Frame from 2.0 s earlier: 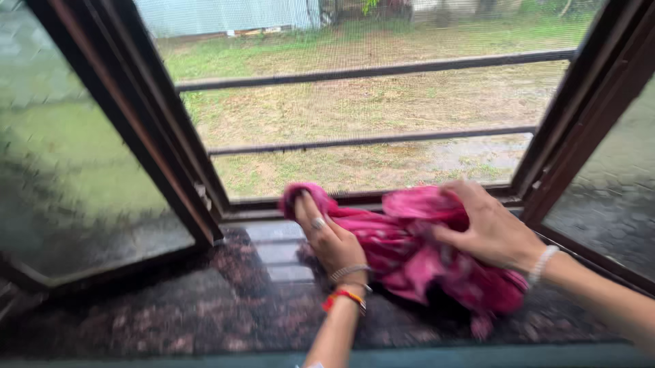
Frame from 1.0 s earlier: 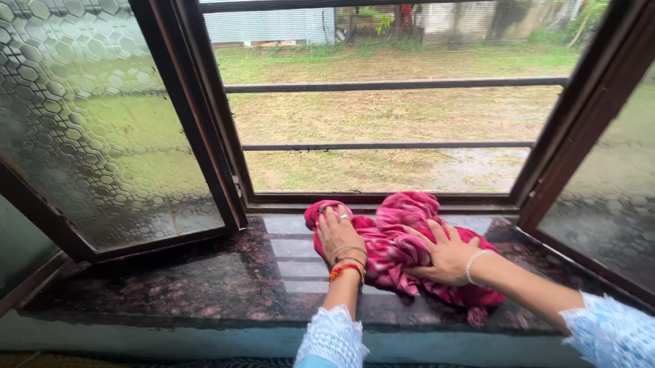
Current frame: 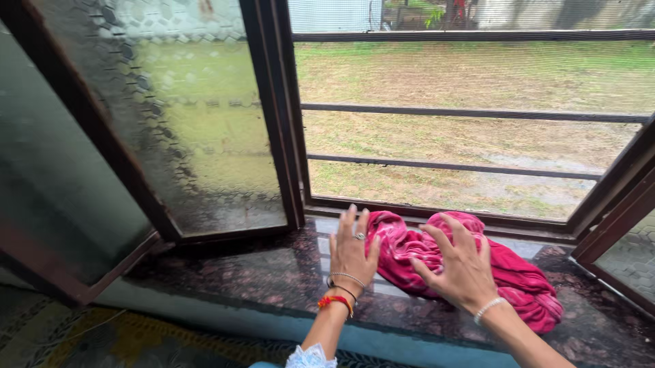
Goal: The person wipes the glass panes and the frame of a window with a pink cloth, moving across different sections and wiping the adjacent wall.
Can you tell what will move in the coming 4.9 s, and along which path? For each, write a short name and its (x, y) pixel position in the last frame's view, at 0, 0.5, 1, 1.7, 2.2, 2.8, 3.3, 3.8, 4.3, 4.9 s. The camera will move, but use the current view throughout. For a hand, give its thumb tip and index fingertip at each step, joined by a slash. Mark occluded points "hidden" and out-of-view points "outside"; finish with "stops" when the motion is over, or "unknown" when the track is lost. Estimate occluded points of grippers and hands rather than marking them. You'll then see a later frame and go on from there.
pink patterned cloth: (455, 268) (455, 268) (455, 268) (455, 268) (455, 268) (455, 268) (455, 268) (455, 268) (501, 279) (554, 293)
dark-framed textured glass window pane: (184, 118) (184, 118) (184, 118) (214, 101) (208, 97) (174, 136) (357, 110) (400, 95) (406, 98) (411, 101)
left hand: (378, 240)/(364, 212) (281, 199)/(246, 165) (176, 146)/(61, 112) (184, 138)/(89, 120) (179, 139)/(95, 138) (140, 190)/(99, 193) (411, 203)/(402, 156) (456, 158)/(455, 107) (453, 175)/(446, 121) (478, 160)/(457, 105)
right hand: (413, 264)/(427, 226) (305, 231)/(307, 187) (210, 187)/(175, 141) (192, 179)/(137, 128) (190, 179)/(137, 117) (16, 113)/outside (413, 29)/outside (456, 184)/(444, 173) (416, 261)/(411, 238) (515, 266)/(522, 264)

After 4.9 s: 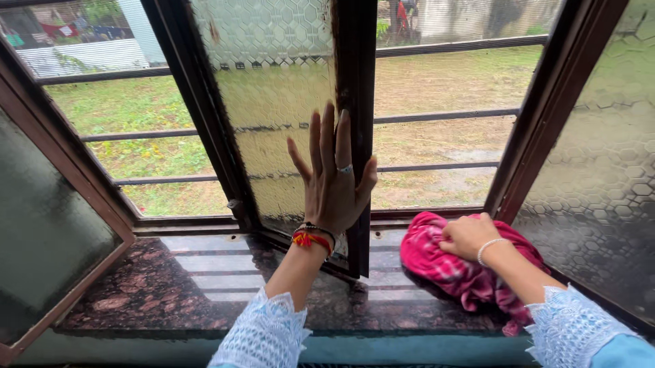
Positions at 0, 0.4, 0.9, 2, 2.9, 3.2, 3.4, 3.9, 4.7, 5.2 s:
pink patterned cloth: (469, 266) (484, 267) (504, 271) (514, 258) (569, 126) (515, 170) (529, 160) (515, 222) (498, 210) (483, 226)
dark-framed textured glass window pane: (287, 118) (288, 121) (291, 106) (332, 80) stops
left hand: (372, 159)/(342, 115) (364, 138)/(364, 96) (373, 124)/(375, 85) (489, 196)/(488, 217) (573, 33)/(547, 45) (550, 47)/(521, 89) (587, 43)/(557, 69) (536, 130)/(506, 151) (562, 123)/(544, 116) (515, 146)/(516, 145)
right hand: (441, 247)/(448, 245) (430, 234)/(432, 228) (382, 252)/(393, 247) (544, 218)/(539, 222) outside outside outside (633, 158)/(629, 130) (522, 242)/(534, 215) (498, 258)/(523, 230)

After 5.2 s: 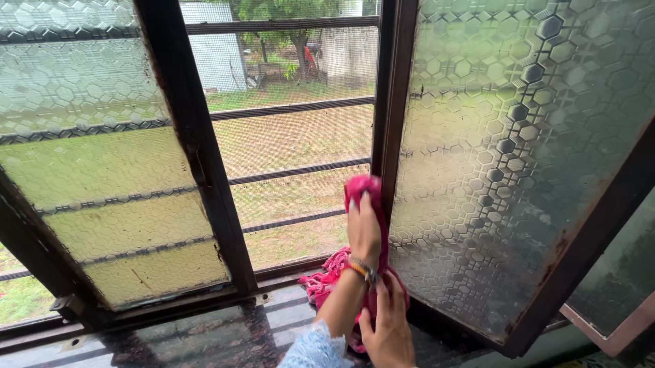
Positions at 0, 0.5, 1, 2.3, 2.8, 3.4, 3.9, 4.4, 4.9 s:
pink patterned cloth: (353, 271) (354, 261) (350, 280) (375, 286) (484, 166) (434, 247) (469, 171) (495, 185) (458, 172)
left hand: (362, 191)/(368, 187) (372, 184)/(370, 183) (368, 241)/(367, 248) (370, 229)/(360, 235) (553, 39)/outside (452, 192)/(418, 156) outside (640, 135)/(648, 85) (511, 71)/(486, 33)
right hand: (366, 305)/(381, 273) (351, 304)/(362, 286) (349, 314)/(356, 295) (357, 319)/(366, 315) (413, 201)/(455, 167) (432, 295)/(431, 283) (444, 228)/(453, 206) (445, 258)/(443, 226) (587, 5)/outside

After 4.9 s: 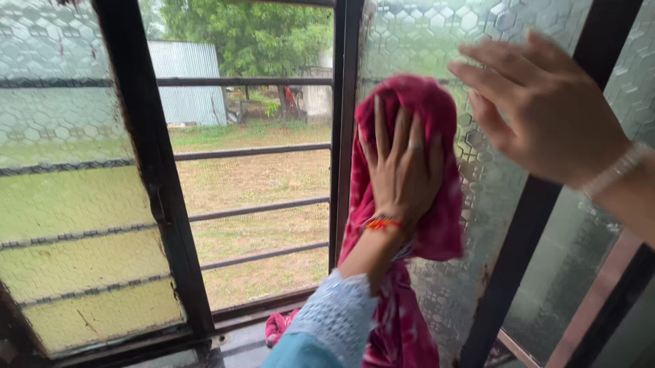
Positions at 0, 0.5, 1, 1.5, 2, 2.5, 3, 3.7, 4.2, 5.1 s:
pink patterned cloth: (404, 220) (409, 174) (423, 162) (394, 190) (430, 158) (412, 174) (444, 141) (400, 147) (386, 154) (364, 164)
left hand: (437, 139)/(416, 109) (438, 101)/(420, 67) (467, 76)/(456, 34) (439, 141)/(429, 107) (488, 45)/(480, 5) (430, 72)/(408, 40) (513, 12)/outside outside unknown
right hand: (472, 101)/(458, 72) (451, 70)/(462, 17) (498, 32)/(493, 12) (491, 50)/(498, 20) (496, 42)/outside (486, 55)/outside (509, 33)/outside (539, 22)/outside (577, 13)/outside (553, 28)/(556, 17)

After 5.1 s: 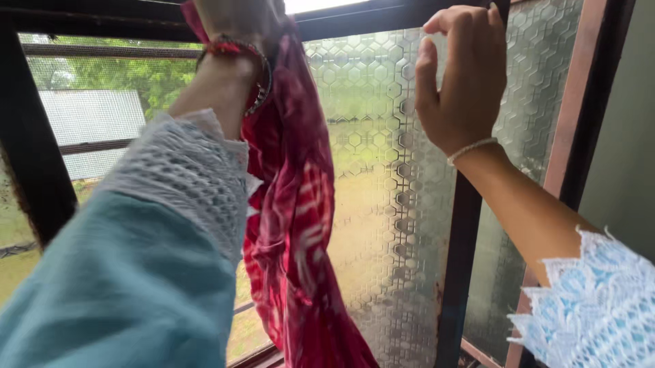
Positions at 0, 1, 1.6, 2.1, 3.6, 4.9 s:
pink patterned cloth: (295, 194) (403, 130) (349, 155) (334, 158) (383, 135) (309, 192)
left hand: (315, 2)/(302, 10) outside (307, 15)/(303, 11) (312, 19)/(319, 9) (358, 25)/(365, 3) outside
right hand: (433, 50)/(433, 41) outside (328, 16)/(345, 9) outside (398, 27)/(403, 2) (371, 18)/(359, 34)

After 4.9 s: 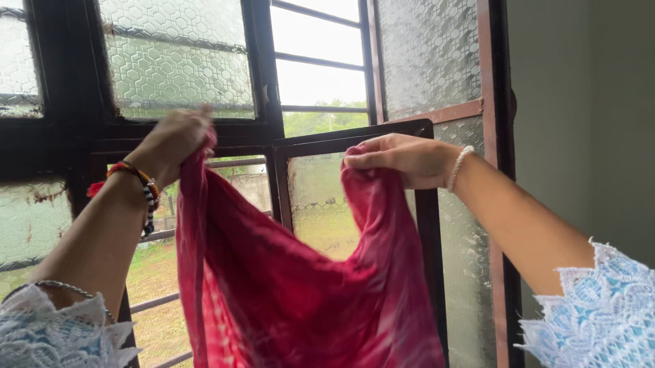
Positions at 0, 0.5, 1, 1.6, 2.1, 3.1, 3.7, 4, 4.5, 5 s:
pink patterned cloth: (312, 286) (327, 248) (336, 240) (351, 248) (328, 251) (355, 290) (348, 297) (334, 265) (319, 272) (320, 341)
left hand: (212, 105)/(224, 132) (294, 143)/(298, 143) (263, 112)/(268, 118) (319, 147)/(319, 133) (287, 137)/(282, 138) (342, 219)/(335, 187) (327, 234)/(317, 201) (297, 172)/(289, 146) (255, 151)/(243, 137) (267, 275)/(262, 265)
right hand: (353, 150)/(344, 158) (293, 154)/(297, 155) (387, 136)/(377, 134) (335, 141)/(338, 131) (295, 134)/(297, 129) (354, 234)/(363, 186) (341, 245)/(334, 200) (311, 184)/(306, 139) (259, 152)/(253, 136) (259, 274)/(254, 253)

